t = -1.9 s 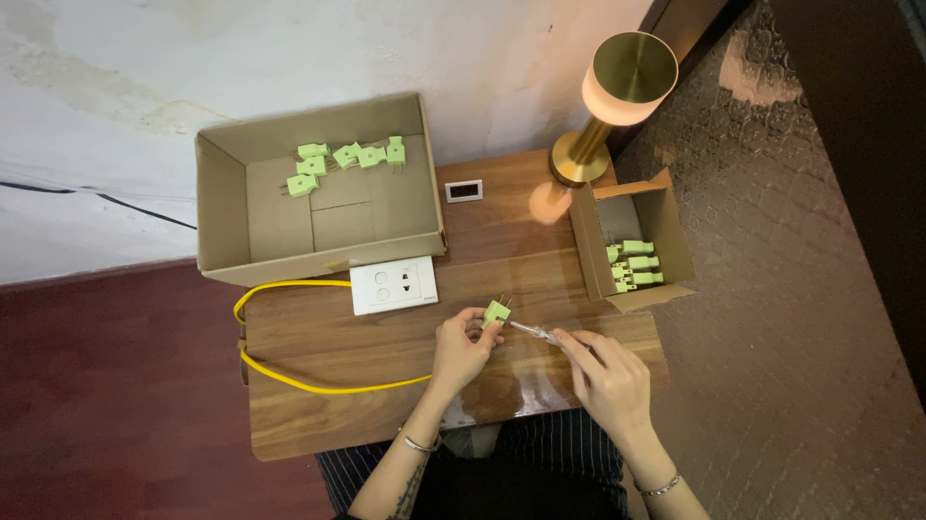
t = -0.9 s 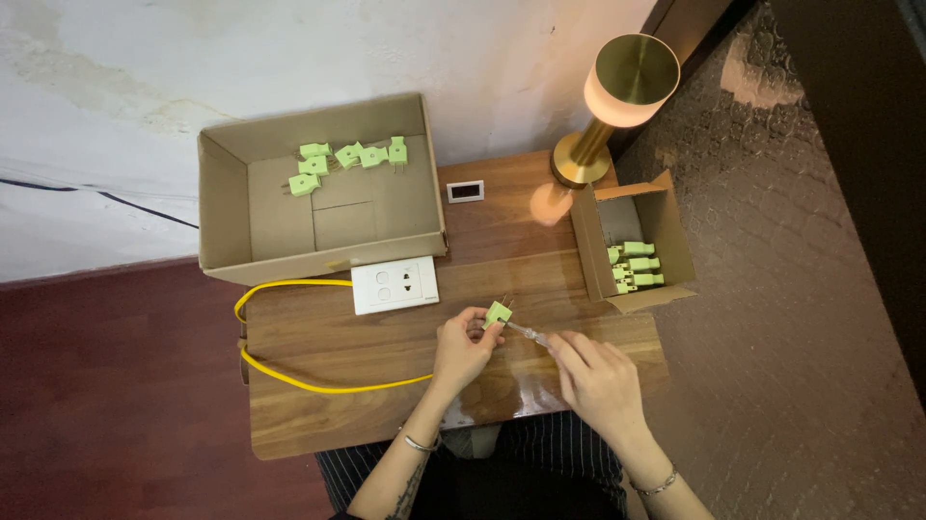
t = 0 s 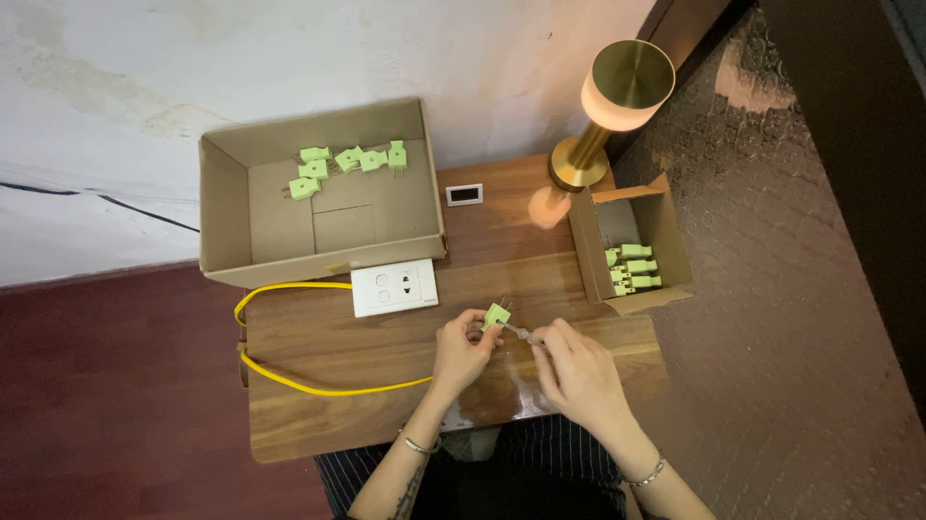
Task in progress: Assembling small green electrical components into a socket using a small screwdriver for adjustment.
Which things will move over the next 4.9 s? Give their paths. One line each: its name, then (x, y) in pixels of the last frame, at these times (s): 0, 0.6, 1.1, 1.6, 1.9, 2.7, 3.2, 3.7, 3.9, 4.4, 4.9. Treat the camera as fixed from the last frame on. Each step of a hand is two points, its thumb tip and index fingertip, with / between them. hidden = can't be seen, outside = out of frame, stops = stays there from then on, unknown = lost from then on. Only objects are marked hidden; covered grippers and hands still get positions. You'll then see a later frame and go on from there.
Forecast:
right hand: (537, 347)/(537, 346) (540, 336)/(549, 339) (544, 340)/(549, 346) (543, 343)/(546, 332) (547, 347)/(553, 347) (540, 350)/(544, 326) (540, 343)/(546, 342) (534, 344)/(547, 329) (542, 350)/(545, 342) (534, 342)/(552, 345) (538, 344)/(542, 343)

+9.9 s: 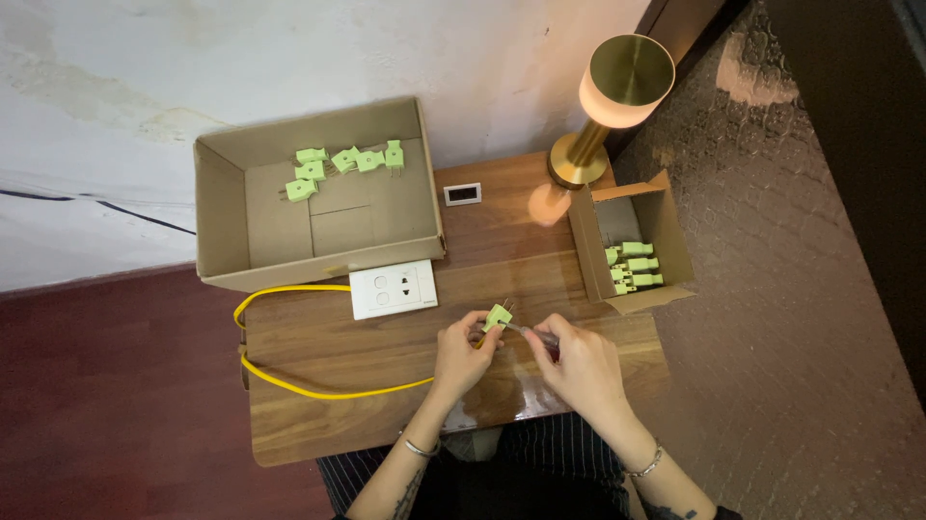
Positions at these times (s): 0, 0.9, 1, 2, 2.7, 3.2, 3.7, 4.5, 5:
green plug on yellow cable: (498, 316) (498, 317) (497, 318) (506, 332) (507, 355) (493, 341) (446, 325) (406, 279) (405, 280)
small clear-handled screwdriver: (540, 335) (541, 338) (543, 337) (570, 310) stops
left hand: (498, 331)/(498, 319) (498, 331)/(497, 319) (498, 332)/(497, 319) (509, 345)/(504, 331) (514, 362)/(515, 352) (504, 346)/(498, 336) (451, 337)/(440, 313) (401, 310)/(382, 296) (404, 307)/(381, 288)
right hand: (530, 342)/(539, 341) (532, 341)/(542, 343) (536, 342)/(542, 341) (561, 339)/(566, 330) (519, 354)/(524, 355) (512, 343)/(505, 329) (454, 319)/(444, 314) (397, 290)/(398, 273) (399, 294)/(400, 277)

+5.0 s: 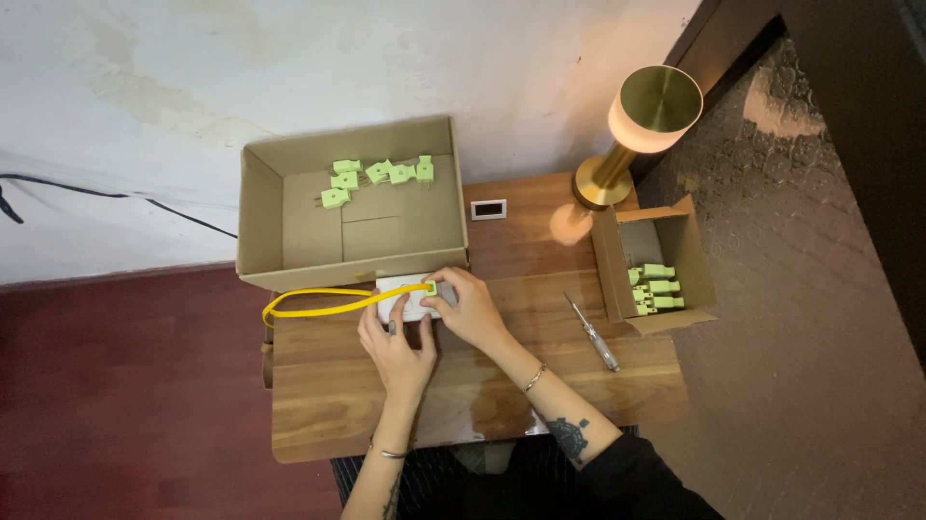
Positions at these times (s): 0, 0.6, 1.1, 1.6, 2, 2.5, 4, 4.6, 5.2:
left hand: (427, 315)/(406, 295) (426, 315)/(404, 293) (426, 317)/(403, 291) (425, 316)/(404, 294) (427, 316)/(405, 296) (425, 312)/(405, 297) (400, 306)/(374, 281) (399, 306)/(379, 282) (396, 306)/(382, 284)
right hand: (423, 302)/(425, 286) (416, 305)/(423, 287) (461, 311)/(464, 288) (459, 311)/(455, 291) stops

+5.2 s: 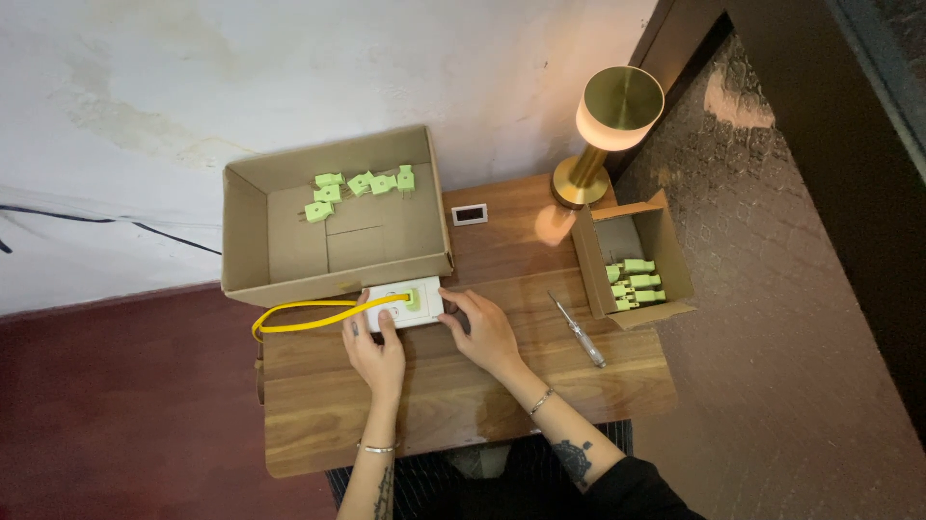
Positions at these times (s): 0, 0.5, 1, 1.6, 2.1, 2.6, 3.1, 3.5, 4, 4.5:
left hand: (382, 314)/(368, 293) (378, 315)/(368, 297) (401, 315)/(376, 295) (413, 319)/(384, 297) (413, 318)/(385, 295) (414, 320)/(386, 297) (414, 319)/(388, 296) (414, 319)/(389, 296) (413, 319)/(388, 301) (412, 318)/(393, 304)

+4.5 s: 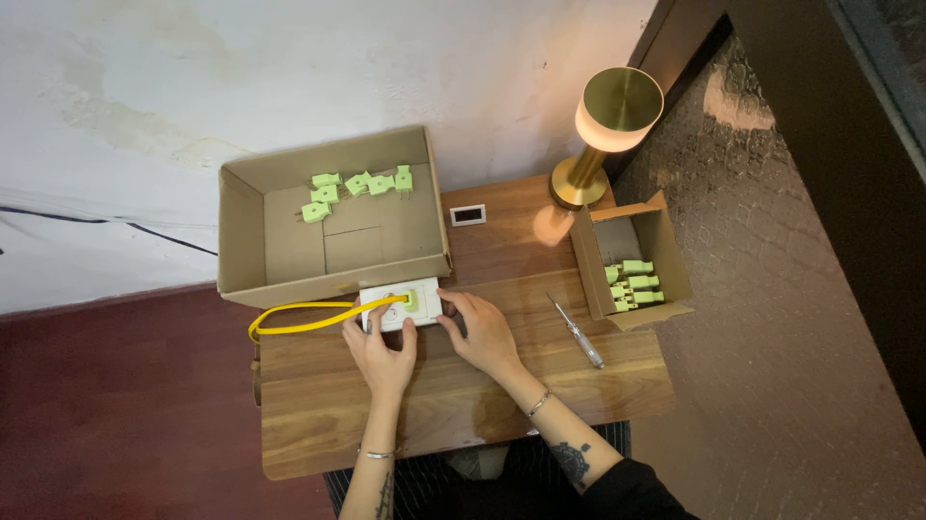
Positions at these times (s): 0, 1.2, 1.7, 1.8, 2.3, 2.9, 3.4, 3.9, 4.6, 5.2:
left hand: (410, 319)/(390, 305) (407, 314)/(391, 306) (378, 313)/(367, 294) (381, 310)/(368, 293) (386, 311)/(366, 295) (390, 312)/(358, 291) (393, 312)/(366, 290) (403, 318)/(371, 295) (430, 319)/(385, 292) (430, 318)/(387, 291)

